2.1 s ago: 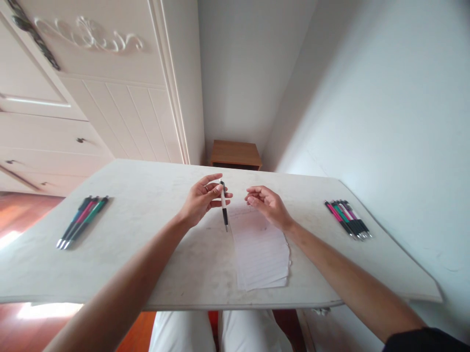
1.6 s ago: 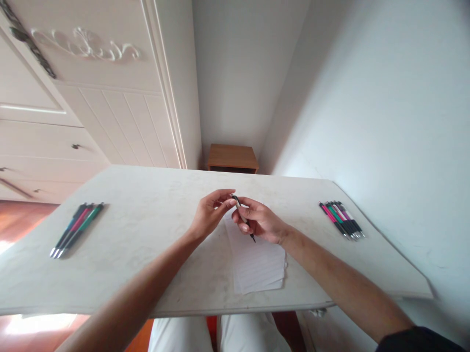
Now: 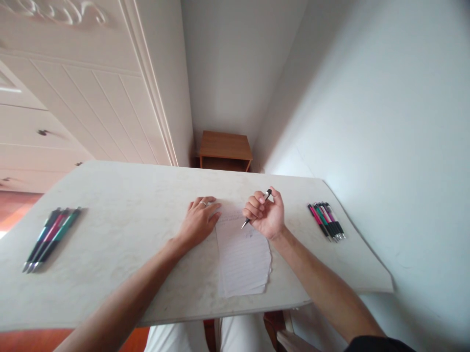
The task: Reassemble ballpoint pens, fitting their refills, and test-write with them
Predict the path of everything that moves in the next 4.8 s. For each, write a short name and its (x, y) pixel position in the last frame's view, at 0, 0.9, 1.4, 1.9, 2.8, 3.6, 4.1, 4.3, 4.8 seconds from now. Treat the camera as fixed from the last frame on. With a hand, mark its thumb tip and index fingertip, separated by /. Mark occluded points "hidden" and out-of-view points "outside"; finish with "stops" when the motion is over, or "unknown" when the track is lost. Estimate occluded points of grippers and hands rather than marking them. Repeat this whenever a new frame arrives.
white pen with black grip: (257, 208) (256, 205) (256, 204) (254, 207) (255, 207) (255, 196) (252, 209) (250, 210) (250, 213)
right hand: (268, 185)/(265, 204) (268, 186)/(265, 200) (268, 184)/(264, 198) (264, 186)/(258, 197) (266, 186)/(261, 198) (254, 187)/(242, 197) (234, 212)/(235, 210) (232, 215)/(233, 214) (233, 216)/(231, 217)

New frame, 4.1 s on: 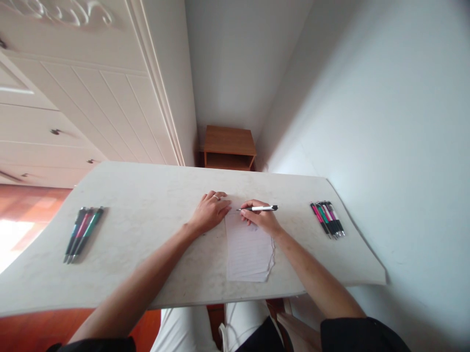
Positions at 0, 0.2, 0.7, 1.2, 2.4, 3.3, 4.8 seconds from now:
right hand: (241, 211)/(242, 209) (239, 214)/(240, 213) (240, 214)/(238, 215) (239, 216)/(238, 217) (240, 217)/(239, 218) (242, 214)/(242, 215) (244, 214)/(244, 216)

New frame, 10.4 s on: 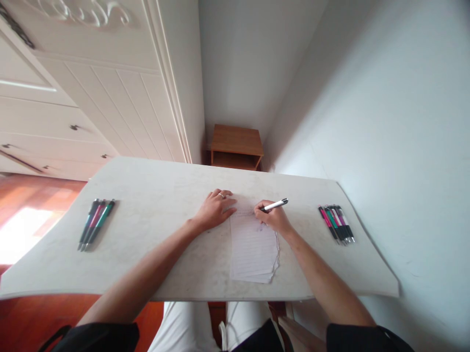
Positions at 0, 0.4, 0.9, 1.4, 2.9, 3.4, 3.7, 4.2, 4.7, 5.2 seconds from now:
white pen with black grip: (272, 205) (273, 206) (269, 211) (270, 209) (276, 218) (271, 215) (280, 210) (274, 210) (272, 215) (276, 209)
right hand: (256, 212)/(256, 214) (257, 205)/(255, 207) (254, 214)/(254, 214) (255, 213)/(255, 214) (258, 212)/(255, 213) (256, 216)/(254, 220) (267, 209)/(265, 214) (266, 211)/(265, 216) (265, 211)/(263, 217) (270, 208)/(268, 215)

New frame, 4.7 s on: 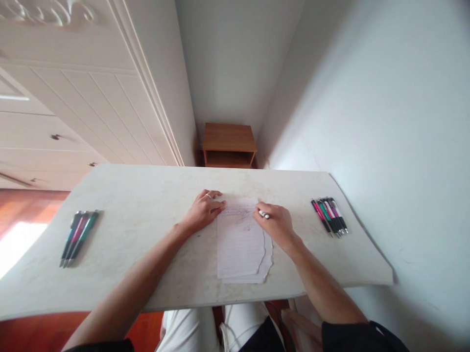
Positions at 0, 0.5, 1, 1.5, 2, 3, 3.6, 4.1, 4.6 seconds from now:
white pen with black grip: (263, 214) (267, 207) (276, 202) (265, 229) (306, 239) (293, 245) (302, 228) (299, 225) (290, 224)
lined paper sheet with torn edge: (248, 245) (248, 245) (248, 245) (248, 245) (248, 245) (248, 245) (286, 238) (280, 238) (270, 239)
right hand: (256, 210)/(254, 216) (261, 207)/(259, 214) (269, 204)/(265, 210) (252, 224)/(253, 231) (310, 232)/(286, 239) (314, 232)/(264, 236) (303, 236)/(301, 221) (298, 238)/(291, 223) (280, 245)/(272, 233)

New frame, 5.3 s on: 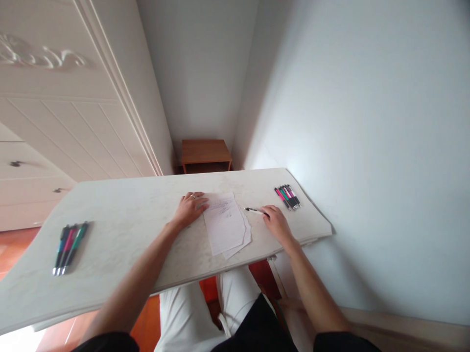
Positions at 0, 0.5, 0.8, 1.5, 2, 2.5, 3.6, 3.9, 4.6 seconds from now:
white pen with black grip: (257, 211) (272, 200) (269, 202) (269, 202) (269, 205) (270, 201) (281, 202) stops
green pen with black grip: (76, 245) (76, 245) (76, 245) (76, 245) (76, 243) (78, 245) (76, 234) (127, 203) (207, 192)
left hand: (207, 205)/(208, 201) (203, 202)/(204, 197) (190, 205)/(193, 201) (71, 256)/(69, 250) (69, 257)/(69, 251) (69, 257)/(70, 251) (56, 256)/(55, 250) (131, 215)/(139, 217) (214, 200)/(210, 201)
right hand: (264, 214)/(257, 208) (278, 204)/(274, 201) (270, 217)/(265, 215) (275, 215)/(274, 207) (275, 211)/(270, 201) (272, 203)/(271, 204) (273, 222)/(267, 220) (270, 220)/(266, 216) (237, 218)/(232, 219)

